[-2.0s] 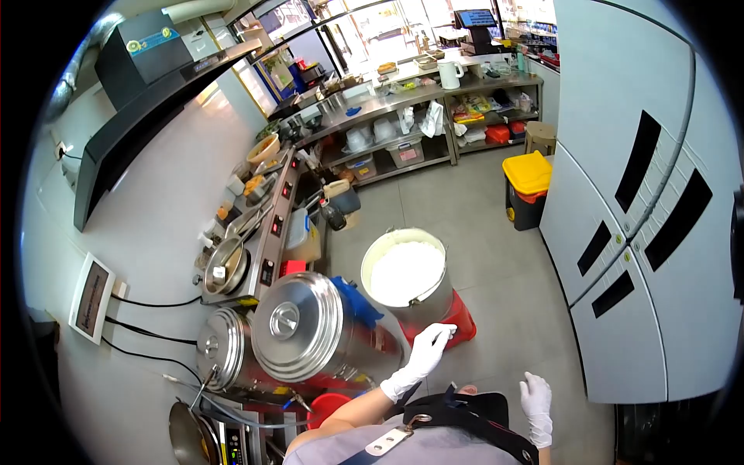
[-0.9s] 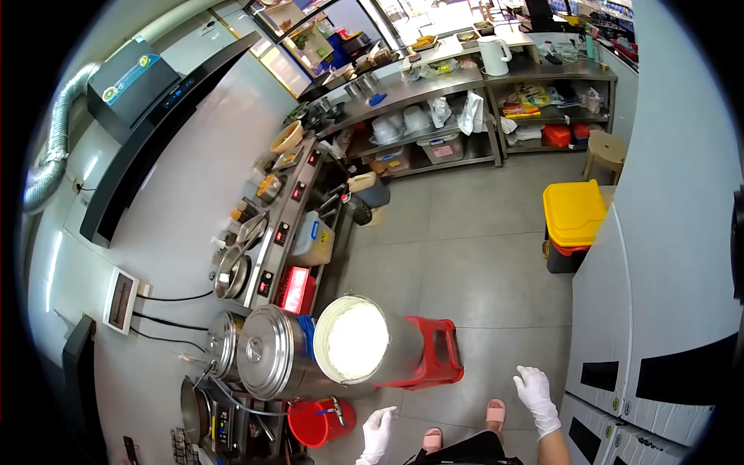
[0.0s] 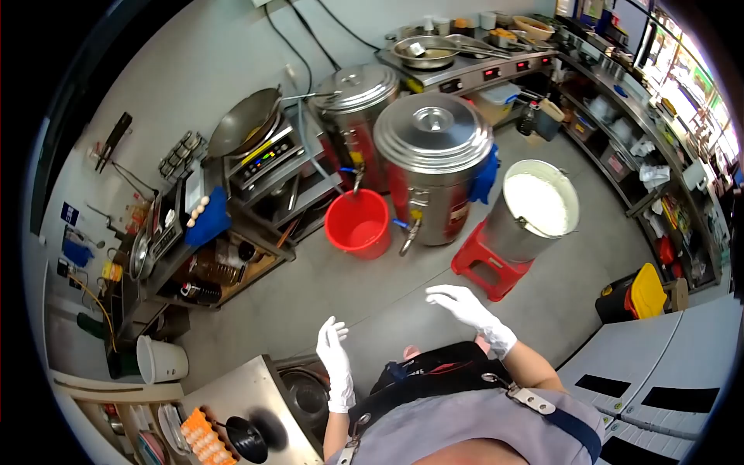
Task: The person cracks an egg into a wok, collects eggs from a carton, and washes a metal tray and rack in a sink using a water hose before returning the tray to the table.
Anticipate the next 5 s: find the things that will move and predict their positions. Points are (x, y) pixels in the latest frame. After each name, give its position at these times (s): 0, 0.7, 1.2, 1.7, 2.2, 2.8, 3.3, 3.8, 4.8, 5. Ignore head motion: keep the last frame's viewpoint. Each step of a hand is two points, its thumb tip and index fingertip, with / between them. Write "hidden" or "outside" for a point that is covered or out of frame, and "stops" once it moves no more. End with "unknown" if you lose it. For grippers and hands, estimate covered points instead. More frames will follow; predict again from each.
left hand: (329, 328)/(333, 319) (235, 326)/(240, 321) (216, 260)/(222, 258) (220, 231)/(224, 232) (206, 224)/(210, 225) (210, 220)/(210, 219) (208, 221)/(214, 220) (209, 223)/(216, 223) (198, 231)/(201, 233) (195, 220)/(196, 224)
right hand: (435, 299)/(429, 293) (298, 229)/(291, 238) (240, 203)/(238, 213) (206, 206)/(208, 209) (201, 206)/(201, 213) (198, 208)/(198, 215) (193, 201)/(192, 207) (195, 207)/(196, 208) (262, 160)/(267, 159) (260, 143)/(266, 144)

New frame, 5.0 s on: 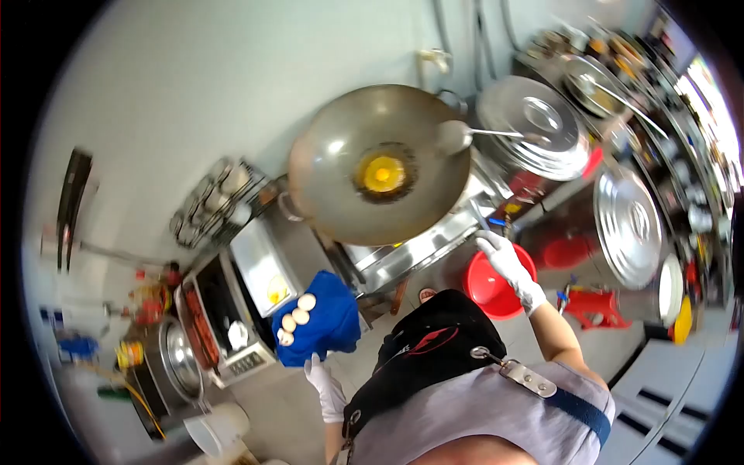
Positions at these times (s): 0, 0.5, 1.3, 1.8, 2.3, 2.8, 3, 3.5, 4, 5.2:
left hand: (314, 352)/(312, 352) (270, 397)/(262, 397) unknown
right hand: (480, 242)/(478, 236) (399, 256)/(399, 257) unknown

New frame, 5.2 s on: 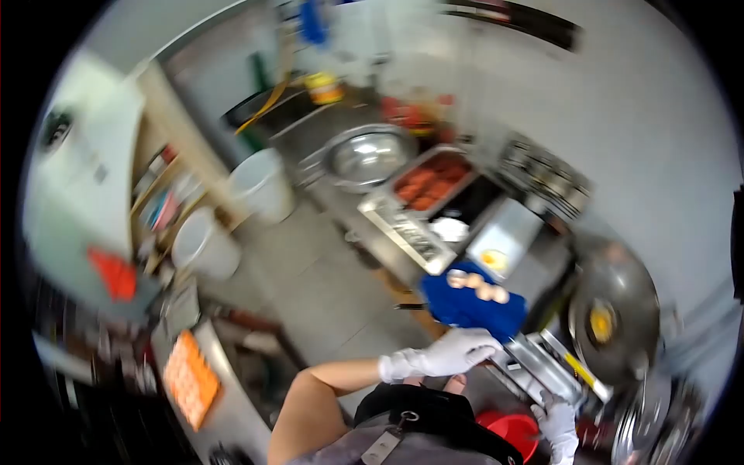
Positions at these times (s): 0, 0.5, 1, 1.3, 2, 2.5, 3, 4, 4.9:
black bowl with spoon: (227, 457) (227, 457) (227, 457) outside (207, 366) (305, 289) (451, 225) (497, 195) (466, 183)
left hand: (492, 351)/(497, 349) (312, 420)/(314, 415) outside outside (206, 387)/(205, 381) (247, 322)/(259, 319) (288, 296)/(297, 299) (390, 195)/(387, 199) (319, 297)/(321, 295)
right hand: (533, 411)/(544, 394) (405, 377)/(400, 364) (282, 396)/(279, 387) (255, 393)/(254, 385) (211, 350)/(219, 355) (326, 308)/(326, 307) (476, 251)/(472, 253) (508, 216)/(506, 218) (426, 137)/(432, 133)

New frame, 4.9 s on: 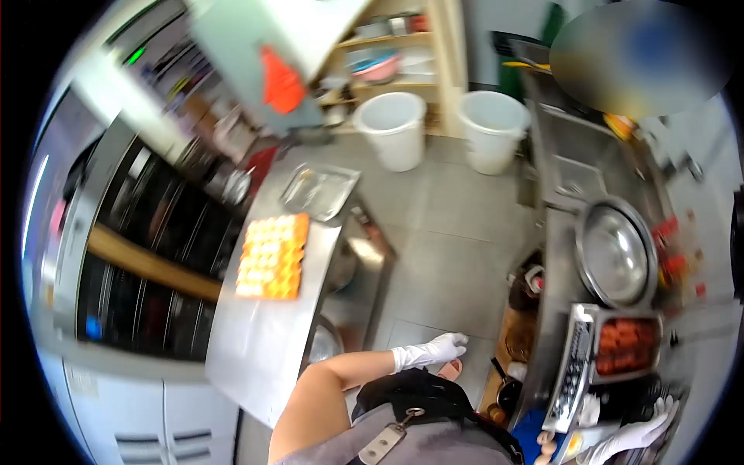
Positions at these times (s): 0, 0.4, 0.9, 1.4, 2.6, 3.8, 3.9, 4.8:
orange carton of eggs: (272, 256) (272, 256) (274, 259) (277, 259) (257, 369) hidden hidden hidden
rectangular metal tray: (319, 192) (319, 192) (319, 192) (319, 192) (319, 192) (359, 144) (377, 125) (483, 64)
wire rack: (319, 192) (319, 192) (319, 192) (319, 192) (319, 192) (359, 145) (376, 125) (482, 65)
left hand: (464, 349)/(466, 342) (294, 314)/(301, 317) (278, 289)/(281, 287) (272, 294)/(275, 295) (224, 407)/(221, 409) (350, 175)/(354, 172) (361, 151)/(364, 150) (455, 63)/(460, 62)
right hand: (670, 414)/(676, 400) (425, 268)/(420, 254) (298, 239)/(300, 231) (273, 220)/(282, 214) (293, 263)/(293, 265) (390, 147)/(392, 147) (401, 118)/(402, 118) (480, 69)/(480, 71)

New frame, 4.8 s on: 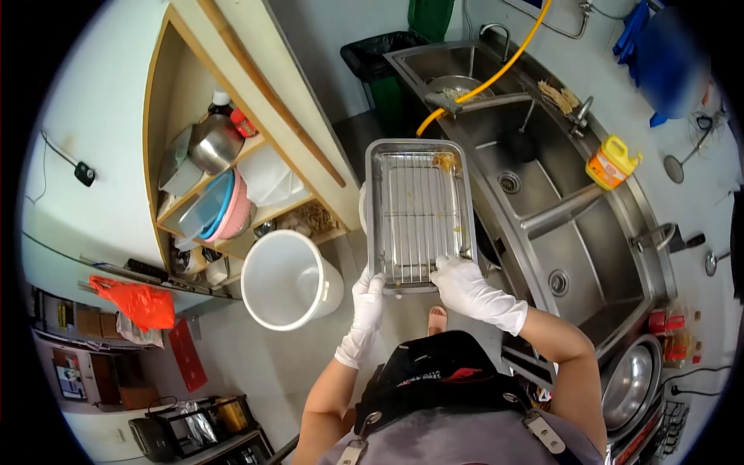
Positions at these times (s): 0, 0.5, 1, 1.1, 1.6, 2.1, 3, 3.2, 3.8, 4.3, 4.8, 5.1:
rectangular metal tray: (420, 215) (420, 129) (414, 84) (418, 75) (426, 46) (439, 41) (448, 38) stops
wire rack: (420, 221) (420, 135) (414, 85) (409, 54) (460, 11) (468, 22) (479, 28) (484, 35) (485, 32) (486, 28) (493, 34) (481, 33)
left hand: (379, 275)/(385, 262) (379, 177)/(387, 170) (379, 110)/(387, 110) (382, 99)/(391, 98) (395, 50)/(400, 51) (414, 43)/(417, 43) (425, 38)/(428, 37) stops
right hand: (445, 285)/(442, 281) (436, 193)/(439, 186) (423, 90)/(427, 78) (427, 67)/(429, 60) (473, 4)/(471, 7) (481, 20)/(479, 21) (493, 30)/(492, 30) (497, 35)/(496, 37) (498, 36)/(497, 37) (504, 35)/(502, 37) (510, 40)/(508, 42) (497, 39)/(496, 40)

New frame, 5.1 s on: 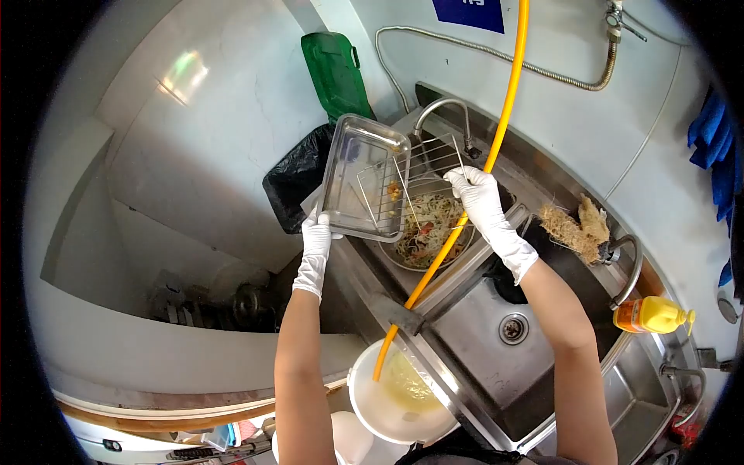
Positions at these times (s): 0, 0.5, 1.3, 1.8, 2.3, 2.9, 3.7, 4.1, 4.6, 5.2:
rectangular metal tray: (365, 178) (368, 189) (363, 200) (369, 198) (366, 200) (367, 202) (361, 203) (364, 205) (363, 204) (358, 201)
wire rack: (413, 186) (415, 183) (419, 195) (426, 189) (430, 184) (427, 180) (441, 181) stops
right hand: (449, 175)/(446, 179) (446, 175)/(447, 179) (460, 189)/(458, 193) (465, 171)/(461, 177) (463, 174)/(461, 177) (456, 187)/(456, 187) (467, 201)/(465, 199) stops

